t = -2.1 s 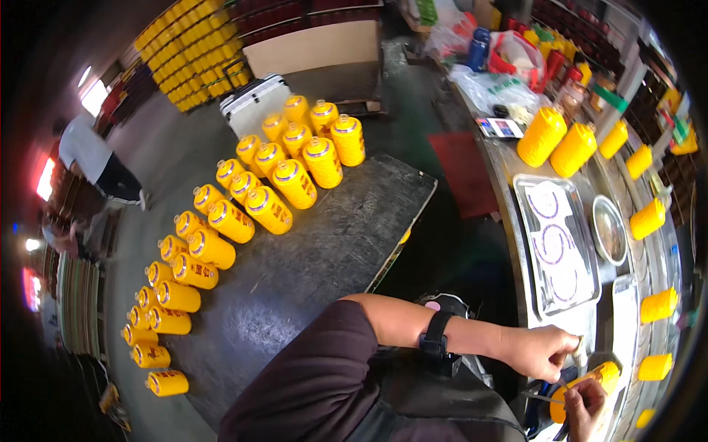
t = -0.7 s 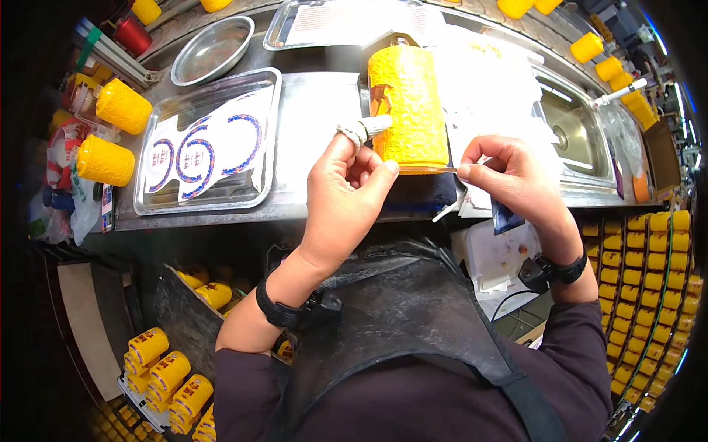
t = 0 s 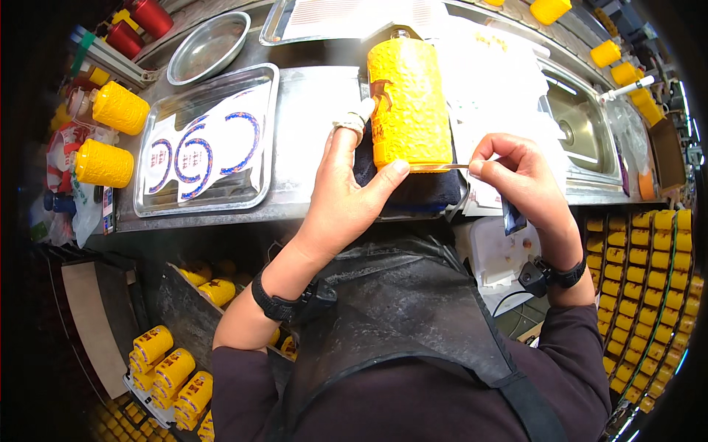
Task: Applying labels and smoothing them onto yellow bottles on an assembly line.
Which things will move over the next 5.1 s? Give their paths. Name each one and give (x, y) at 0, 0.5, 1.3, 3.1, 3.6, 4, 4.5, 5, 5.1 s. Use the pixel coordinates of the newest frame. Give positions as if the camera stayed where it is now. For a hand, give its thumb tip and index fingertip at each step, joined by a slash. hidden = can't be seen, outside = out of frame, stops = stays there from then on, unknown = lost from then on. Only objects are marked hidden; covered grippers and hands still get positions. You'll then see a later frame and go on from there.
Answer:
left hand: (405, 166)/(370, 110) (397, 164)/(371, 112) (398, 162)/(371, 113) (397, 178)/(389, 173) (401, 175)/(394, 163) (404, 176)/(404, 167) (397, 172)/(389, 162) (387, 178)/(387, 166) (386, 178)/(390, 165)
right hand: (474, 166)/(478, 172) (476, 166)/(479, 173) (475, 166)/(476, 173) (464, 165)/(464, 168) (458, 168)/(461, 171) (466, 165)/(467, 168) (463, 165)/(465, 168) (469, 164)/(470, 165) (469, 164)/(471, 166)

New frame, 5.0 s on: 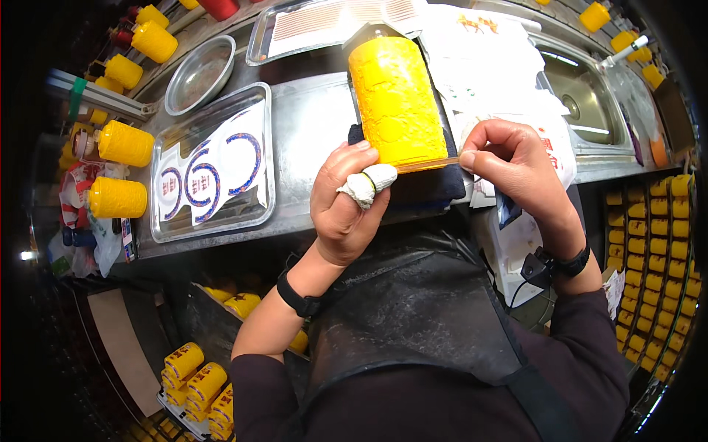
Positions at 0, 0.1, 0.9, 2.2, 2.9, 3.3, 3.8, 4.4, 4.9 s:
thin orange-gold decal strip: (426, 165) (427, 164) (423, 167) (433, 162) (444, 160) (418, 166) (413, 166) (406, 165) (422, 165)
small dark blue squeegee card: (507, 209) (507, 207) (505, 211) (491, 204) (491, 203) (488, 204) (485, 205) (447, 219) (465, 217)
left hand: (385, 181)/(381, 171) (384, 182)/(383, 169) (388, 176)/(378, 164) (411, 176)/(403, 174) (421, 174)/(417, 170) (392, 179)/(384, 168) (418, 177)/(418, 170) (386, 178)/(377, 163) (390, 180)/(398, 165)

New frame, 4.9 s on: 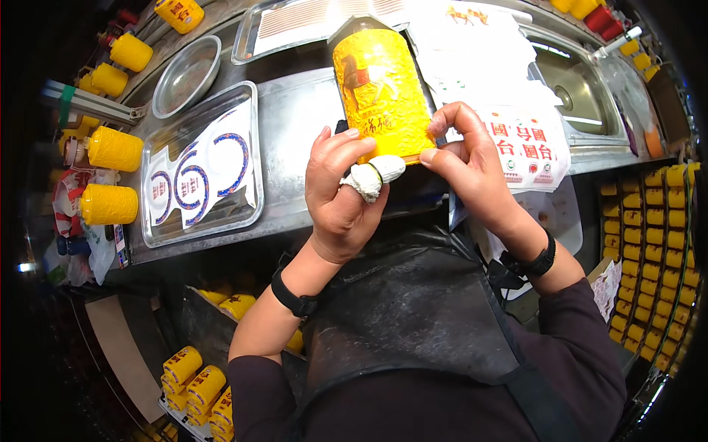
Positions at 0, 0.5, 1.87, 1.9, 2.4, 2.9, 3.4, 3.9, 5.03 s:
thin orange-gold decal strip: (412, 159) (409, 159) hidden hidden (389, 162) (393, 161) hidden hidden hidden
small dark blue squeegee card: (457, 211) (456, 212) hidden hidden (453, 220) (453, 236) hidden hidden hidden
left hand: (379, 175)/(386, 160) (376, 176)/(385, 161) (415, 173)/(419, 138) (429, 170)/(435, 142) (393, 164)/(356, 121) (398, 169)/(363, 122) (395, 162)/(365, 151) (329, 179)/(290, 167) (257, 226)/(249, 220)
right hand: (426, 156)/(435, 129) (421, 157)/(433, 131) (453, 178)/(443, 166) (456, 177)/(447, 164) (448, 169)/(440, 163) (456, 179)/(448, 170) (476, 102)/(462, 92) (449, 65)/(434, 60) (444, 57)/(430, 53)

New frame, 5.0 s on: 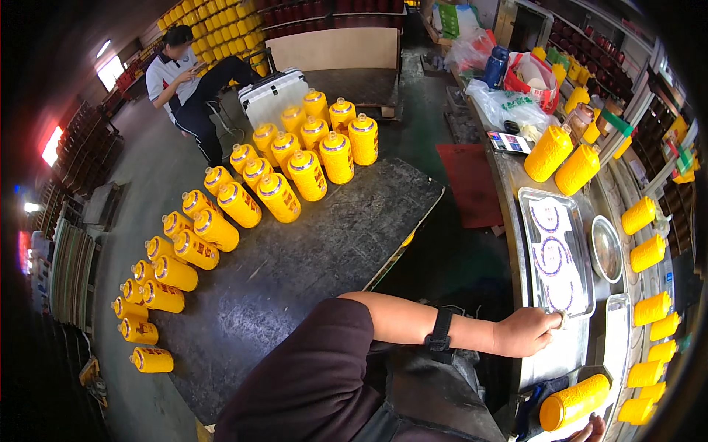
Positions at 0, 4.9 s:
left hand: (548, 334)/(551, 328) (520, 317)/(523, 317)
right hand: (593, 425)/(595, 419) (600, 403)/(599, 401)

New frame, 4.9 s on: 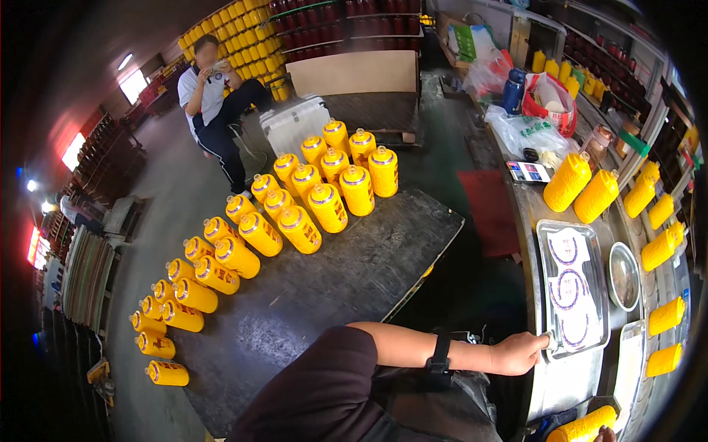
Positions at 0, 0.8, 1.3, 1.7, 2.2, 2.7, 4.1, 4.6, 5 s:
left hand: (533, 352)/(536, 351) (537, 337)/(539, 336) (538, 338)/(540, 336) (537, 343)/(541, 342) (538, 348)/(541, 346) (532, 346)/(539, 345) (542, 354)/(544, 353) (554, 373)/(552, 371) (546, 416)/(552, 405)
right hand: (605, 434)/(604, 432) (605, 440)/(605, 437) (606, 440)/(607, 437) outside outside outside outside outside outside

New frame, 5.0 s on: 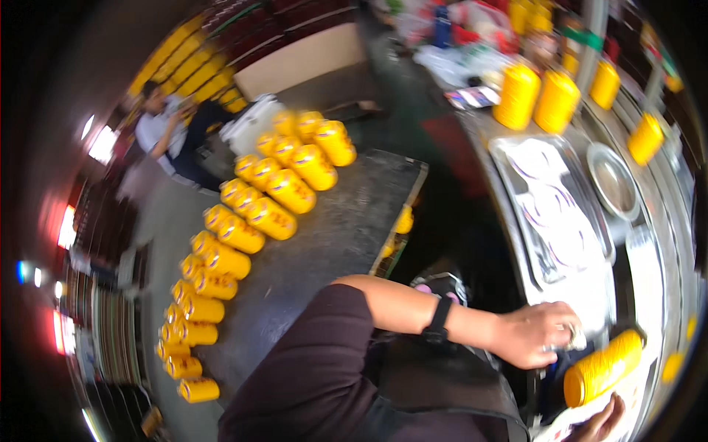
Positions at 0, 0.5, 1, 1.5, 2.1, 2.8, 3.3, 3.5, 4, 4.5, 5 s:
left hand: (551, 357)/(557, 344) (546, 362)/(559, 353) (552, 368)/(578, 358) (555, 348)/(564, 331) (545, 336)/(553, 317) (543, 341)/(551, 322) (542, 342)/(551, 324) (543, 340)/(553, 323) (541, 322)/(551, 304) (530, 309)/(533, 291) (527, 302)/(527, 285)
right hand: (611, 404)/(616, 396) (580, 431)/(588, 426) (552, 422)/(561, 415) (613, 401)/(614, 395) (612, 378)/(613, 372) (609, 376)/(610, 370) (611, 380)/(612, 374) (615, 394)/(616, 388) (619, 403)/(619, 398) (619, 401)/(621, 394) (624, 412)/(626, 405)

